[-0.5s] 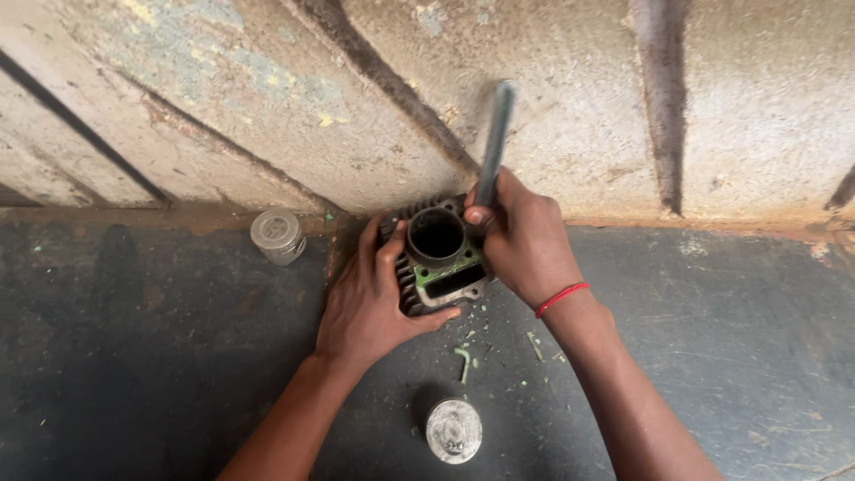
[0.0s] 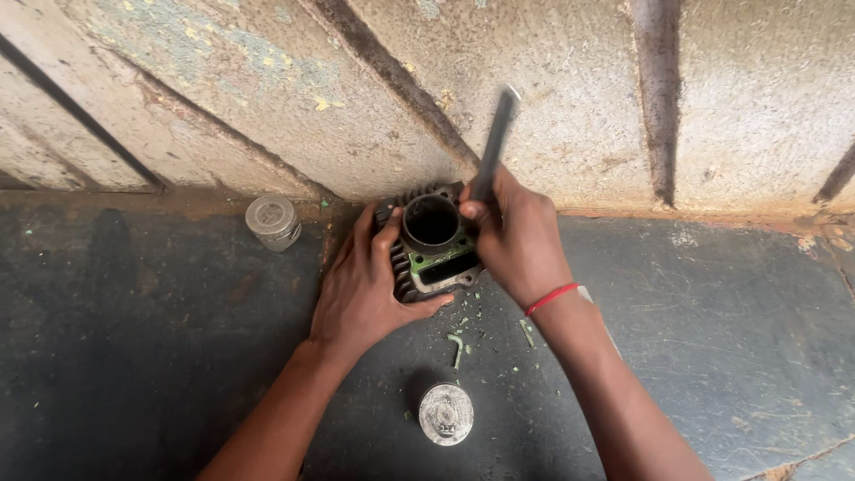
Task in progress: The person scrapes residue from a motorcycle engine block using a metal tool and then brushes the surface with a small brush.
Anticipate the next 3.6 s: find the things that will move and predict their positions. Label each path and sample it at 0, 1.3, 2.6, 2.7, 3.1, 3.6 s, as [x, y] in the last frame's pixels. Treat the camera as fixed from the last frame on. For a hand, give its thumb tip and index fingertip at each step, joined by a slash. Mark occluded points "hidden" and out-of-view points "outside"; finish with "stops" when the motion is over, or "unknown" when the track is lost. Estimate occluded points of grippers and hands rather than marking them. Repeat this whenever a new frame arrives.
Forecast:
long flat metal scraper: [492, 154] [502, 132] [484, 160] [505, 164] [511, 164] [507, 183]
right hand: [468, 201]/[471, 193] [470, 192]/[476, 183] [472, 214]/[475, 217] [472, 224]/[486, 223] [476, 211]/[486, 209] [475, 223]/[479, 215]

